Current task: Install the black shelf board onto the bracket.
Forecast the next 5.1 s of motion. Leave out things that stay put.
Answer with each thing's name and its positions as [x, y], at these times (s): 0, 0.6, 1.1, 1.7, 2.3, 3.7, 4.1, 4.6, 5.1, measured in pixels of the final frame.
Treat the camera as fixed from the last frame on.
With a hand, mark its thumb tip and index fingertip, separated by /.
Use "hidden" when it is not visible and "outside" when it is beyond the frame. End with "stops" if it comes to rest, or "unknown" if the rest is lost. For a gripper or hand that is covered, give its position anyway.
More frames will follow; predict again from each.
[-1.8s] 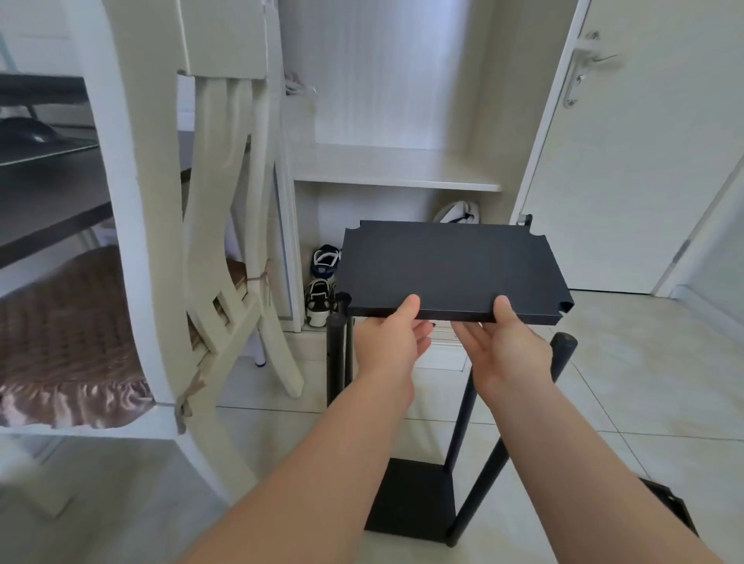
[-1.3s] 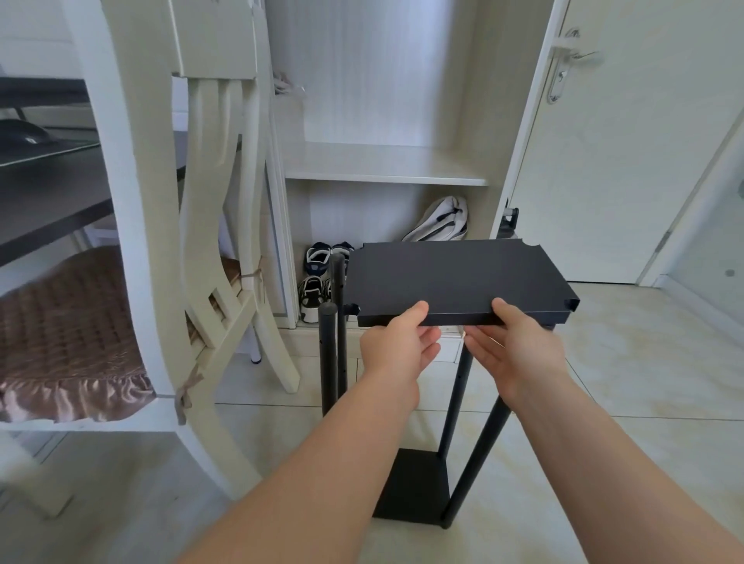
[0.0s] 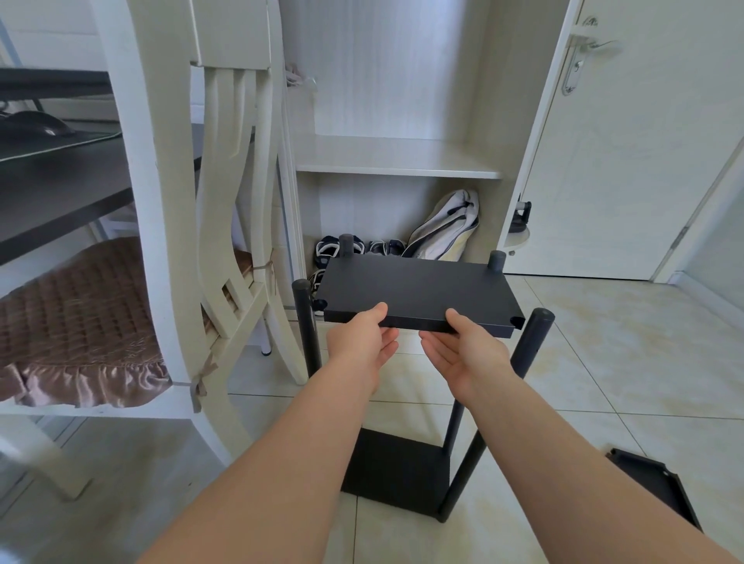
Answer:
black shelf board: [418, 292] [414, 298] [419, 298] [433, 304] [441, 296] [436, 314] [430, 329] [431, 356] [426, 408]
black four-post rack bracket: [407, 436] [385, 432] [382, 434] [394, 444] [402, 439] [418, 448] stops
left hand: [387, 306]/[380, 314] [311, 309]/[311, 294] [321, 315]/[315, 308] [334, 310]/[331, 300] [358, 306]/[349, 307] [409, 337]/[409, 340] [398, 346]/[398, 356] [408, 366]/[400, 378] [403, 426]/[394, 432]
right hand: [442, 313]/[443, 321] [437, 318]/[438, 326] [440, 319]/[440, 326] [453, 329]/[452, 334] [469, 320]/[463, 326] [459, 336]/[454, 348] [451, 357]/[448, 362] [444, 376]/[441, 382] [438, 433]/[438, 440]

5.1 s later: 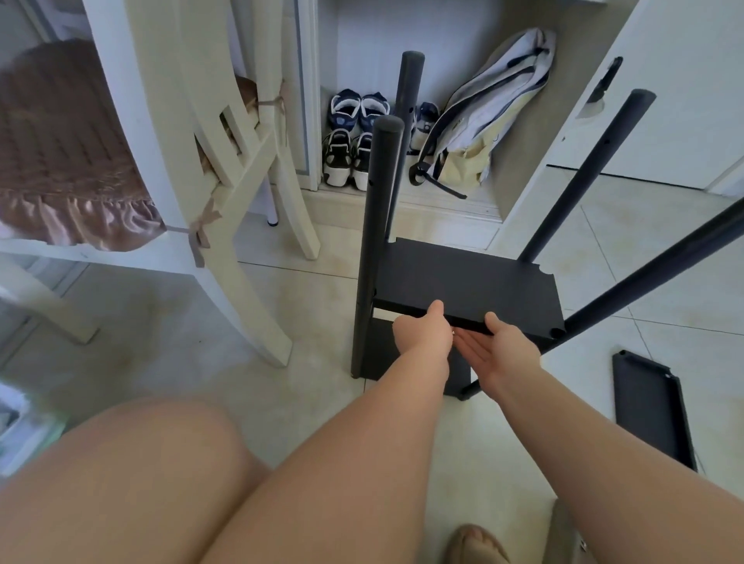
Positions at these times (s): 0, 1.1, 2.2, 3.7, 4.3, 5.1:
black shelf board: [467, 290] [462, 284] [497, 281] [494, 310] [484, 317] [475, 314]
black four-post rack bracket: [378, 326] [436, 332] [480, 235] [467, 316] [452, 332] [445, 325]
left hand: [438, 306]/[424, 312] [386, 281]/[376, 280] [482, 226]/[468, 207] [515, 294]/[506, 295] [503, 309]/[495, 305] [496, 299]/[484, 304]
right hand: [480, 317]/[475, 324] [482, 322]/[473, 324] [637, 204]/[655, 135] [581, 328]/[589, 327] [559, 343]/[565, 348] [551, 329]/[557, 335]

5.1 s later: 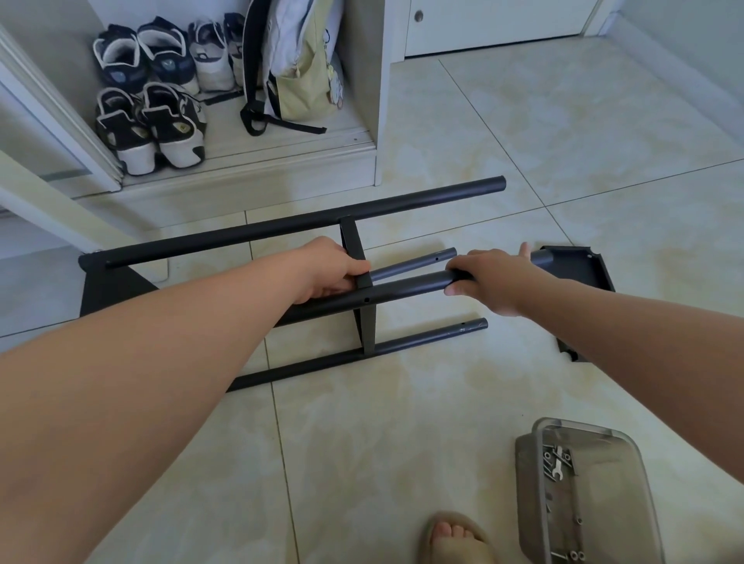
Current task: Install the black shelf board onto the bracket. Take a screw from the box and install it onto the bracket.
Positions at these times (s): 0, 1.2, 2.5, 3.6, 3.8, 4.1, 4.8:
black four-post rack bracket: [343, 302] [327, 291] stops
translucent plastic hardware box: [585, 497] [585, 497] [595, 398] [598, 400] [610, 406] [571, 434] [571, 434]
silver screw: hidden hidden hidden hidden hidden [556, 340] [384, 304]
left hand: [369, 266]/[360, 275] [546, 377]/[530, 358] [527, 392]/[512, 389] [542, 394]/[513, 391] [548, 390]/[524, 378] [505, 363]/[482, 360] [322, 290]/[322, 296]
right hand: [446, 279]/[456, 281] [614, 366]/[607, 332] [576, 397]/[565, 392] [570, 398]/[572, 398] [583, 377]/[564, 364] [567, 327]/[565, 329] [402, 299]/[394, 305]

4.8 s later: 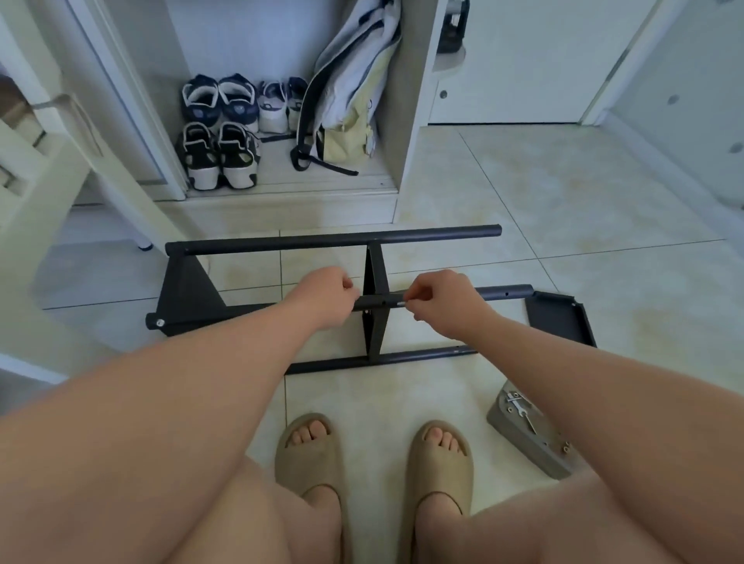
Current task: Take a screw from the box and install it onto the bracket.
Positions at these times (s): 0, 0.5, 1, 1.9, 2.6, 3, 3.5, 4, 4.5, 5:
black four-post rack bracket: [355, 303] [351, 312] [354, 316] stops
silver screw: [400, 303] [389, 297] [390, 309] [380, 312] hidden hidden [385, 310] [387, 309] hidden hidden
left hand: [355, 288]/[352, 294] [383, 279]/[371, 301] [381, 283]/[377, 304] [387, 284]/[375, 305] [386, 287]/[378, 306] [387, 287]/[377, 309] [383, 286]/[375, 305] [385, 286]/[379, 307] [382, 287]/[379, 306] [381, 285]/[377, 299]
right hand: [415, 301]/[408, 305] [403, 296]/[400, 299] [400, 306]/[398, 308] [388, 307]/[389, 311] [386, 305]/[391, 305] [388, 307]/[386, 308] [389, 303]/[391, 318] [388, 308]/[385, 305] [385, 302]/[397, 305] [387, 304]/[398, 302]

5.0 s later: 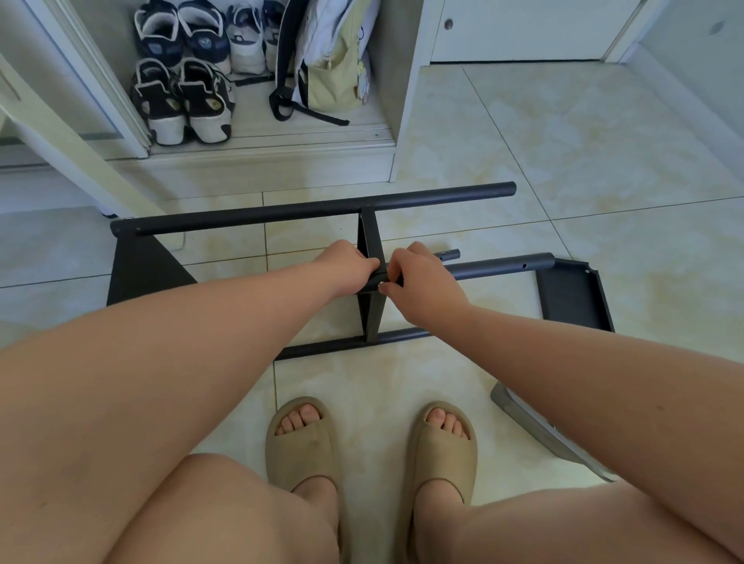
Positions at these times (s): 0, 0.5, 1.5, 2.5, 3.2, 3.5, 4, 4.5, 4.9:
black shelf board: [371, 267] [370, 265] [370, 265] [370, 265] [370, 265] [370, 265] [379, 279] [407, 307] [402, 310]
black four-post rack bracket: [349, 291] [312, 281] [322, 267] [322, 267] [354, 285] [352, 296] [361, 306] [372, 339] [367, 347]
translucent plastic hardware box: [546, 435] [546, 435] [578, 397] [563, 420] stops
silver screw: hidden hidden hidden hidden [378, 287] [381, 291] [387, 297] [415, 341] [411, 341]
small silver nut: hidden hidden [520, 370] [536, 281] hidden hidden hidden hidden hidden
left hand: [374, 258]/[370, 276] [486, 286]/[480, 271] [514, 368]/[509, 377] [466, 272]/[467, 299] [314, 241]/[326, 255] [312, 253]/[327, 255] [369, 298]/[387, 298] [388, 327]/[412, 333] [383, 327]/[407, 333]
right hand: [381, 281]/[394, 279] [541, 365]/[538, 311] [520, 385]/[516, 378] [544, 284]/[536, 283] [380, 268]/[381, 255] [369, 292]/[385, 274] [383, 304]/[402, 304] [411, 343]/[424, 283] [409, 344]/[407, 249]

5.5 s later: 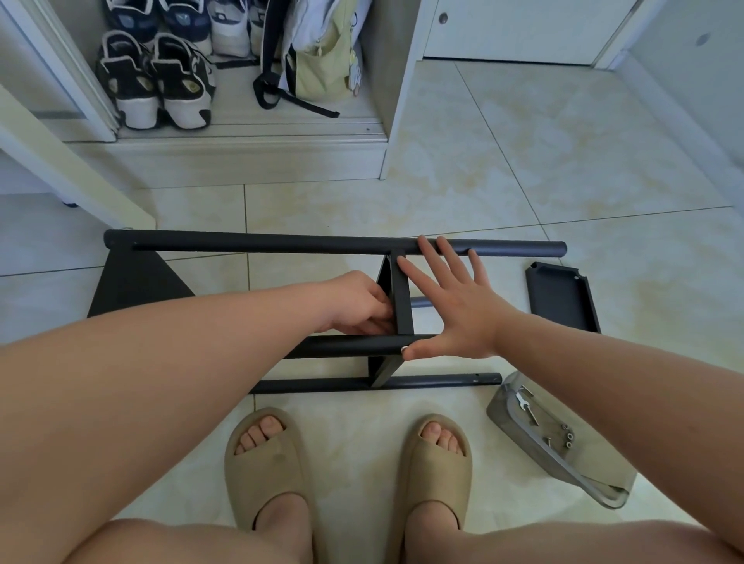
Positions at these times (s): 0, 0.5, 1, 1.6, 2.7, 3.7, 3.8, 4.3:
left hand: [390, 311]/[397, 317] [390, 335]/[398, 333] [387, 333]/[396, 329] [391, 336]/[403, 342] [396, 334]/[399, 343] [398, 335]/[403, 343] [394, 336]/[405, 345] [391, 336]/[401, 345]

